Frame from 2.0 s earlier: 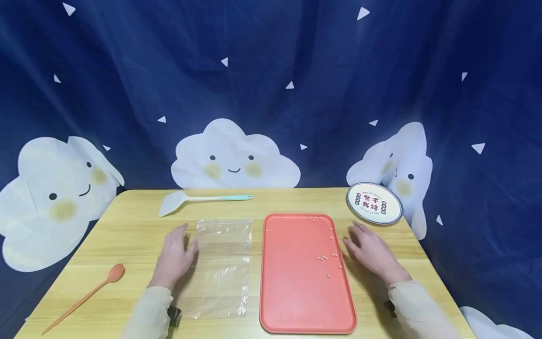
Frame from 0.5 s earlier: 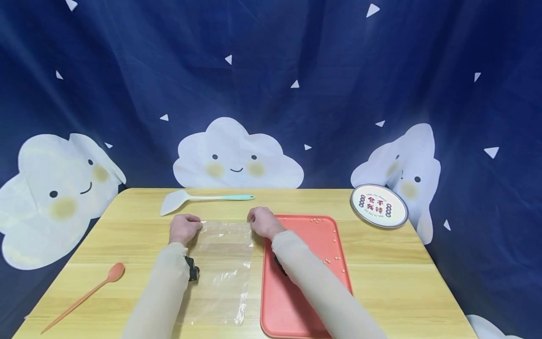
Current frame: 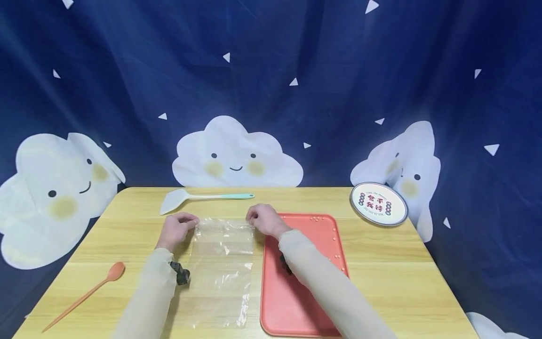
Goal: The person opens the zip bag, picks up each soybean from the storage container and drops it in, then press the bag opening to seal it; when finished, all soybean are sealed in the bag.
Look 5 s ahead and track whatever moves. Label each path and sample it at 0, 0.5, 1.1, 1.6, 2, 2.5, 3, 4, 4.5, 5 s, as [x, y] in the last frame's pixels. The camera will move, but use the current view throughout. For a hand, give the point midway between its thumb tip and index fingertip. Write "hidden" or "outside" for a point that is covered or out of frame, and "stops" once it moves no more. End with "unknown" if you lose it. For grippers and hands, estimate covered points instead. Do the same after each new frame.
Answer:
clear plastic zip bag: [220, 271] [223, 262] [248, 243] [268, 259] [267, 261] [268, 264] [267, 266] [274, 272] stops
left hand: [194, 221] [190, 212] [209, 210] [235, 215] [238, 220] [243, 222] [242, 223] [270, 233] [267, 233] [273, 239]
right hand: [247, 222] [254, 216] [289, 202] [290, 211] [287, 222] [291, 229] [287, 230] [282, 237] [284, 240] [279, 239]

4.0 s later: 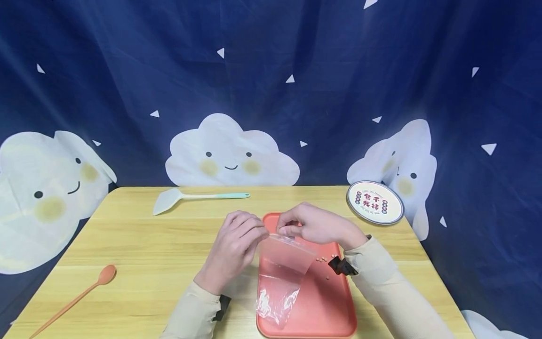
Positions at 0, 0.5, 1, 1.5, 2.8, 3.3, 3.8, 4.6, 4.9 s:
clear plastic zip bag: [271, 275] [272, 275] [272, 276] [273, 277] [271, 253] [273, 254] [264, 252] [225, 253] [216, 252]
left hand: [267, 235] [263, 235] [270, 240] [270, 241] [275, 272] [273, 258] [234, 245] [184, 236] [174, 236]
right hand: [279, 238] [281, 241] [276, 241] [275, 241] [279, 212] [273, 222] [270, 225] [297, 218] [311, 235]

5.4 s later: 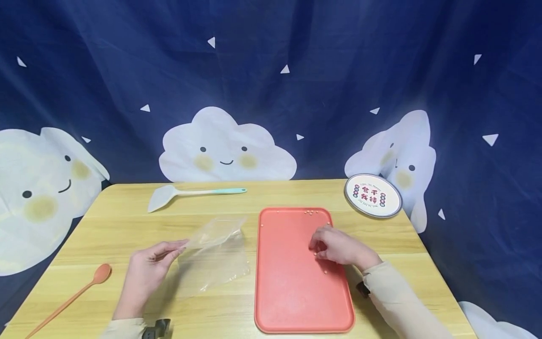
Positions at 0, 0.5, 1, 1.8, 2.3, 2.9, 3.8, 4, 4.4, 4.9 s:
soybean: [315, 254] [313, 252] [306, 238] [235, 225] hidden hidden hidden hidden hidden hidden
soybean: [319, 254] [319, 254] [319, 254] [319, 254] [319, 254] [319, 254] [319, 254] [317, 253] [317, 252] [311, 243]
left hand: [182, 248] [190, 253] stops
right hand: [312, 255] [314, 255] [304, 239] [232, 227] [225, 229] [284, 228] [316, 255] [316, 255] [317, 256] [311, 245]

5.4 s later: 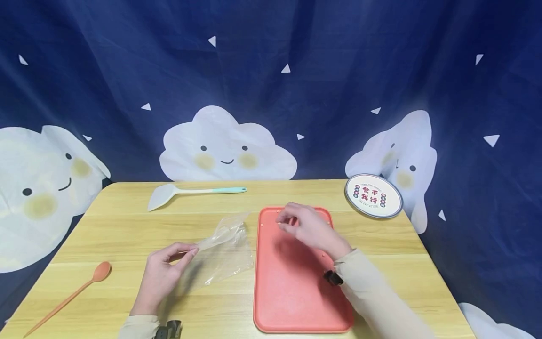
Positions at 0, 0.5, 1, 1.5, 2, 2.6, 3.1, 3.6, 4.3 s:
soybean: [279, 224] [234, 222] hidden hidden hidden hidden hidden hidden hidden
soybean: [323, 255] [323, 255] [323, 255] [323, 255] [323, 255] [323, 255] [322, 253] [322, 253] [295, 231]
right hand: [276, 226] [232, 223] [220, 227] [253, 216] [302, 227] [321, 253] [321, 256] [322, 256] [293, 233]

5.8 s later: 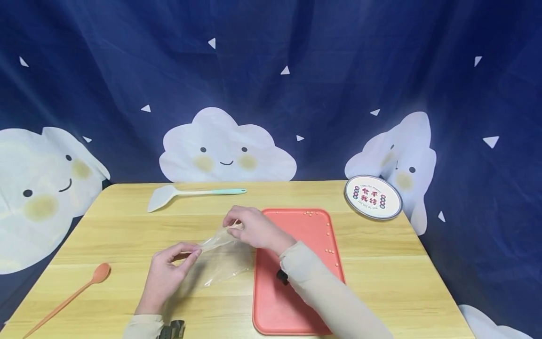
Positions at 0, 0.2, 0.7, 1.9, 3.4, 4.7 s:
soybean: [327, 250] [327, 250] hidden [327, 251] [279, 225] [224, 231]
right hand: [224, 230] [236, 228] [288, 227] [331, 263] [277, 229] [220, 233]

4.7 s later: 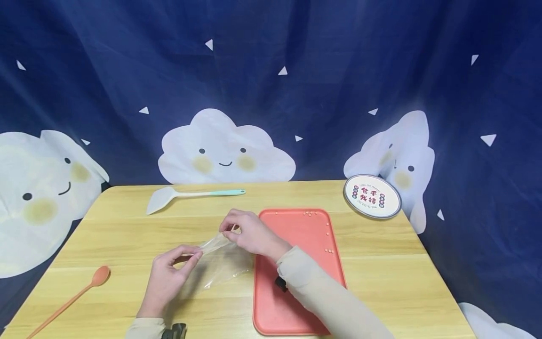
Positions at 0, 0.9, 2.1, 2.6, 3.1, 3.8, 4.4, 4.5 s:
soybean: [324, 273] [324, 273] [323, 273] [308, 260] [274, 231] [228, 231] hidden hidden
right hand: [220, 234] [287, 232] [321, 274] [309, 262] [273, 235] [227, 232] [238, 228] [246, 226]

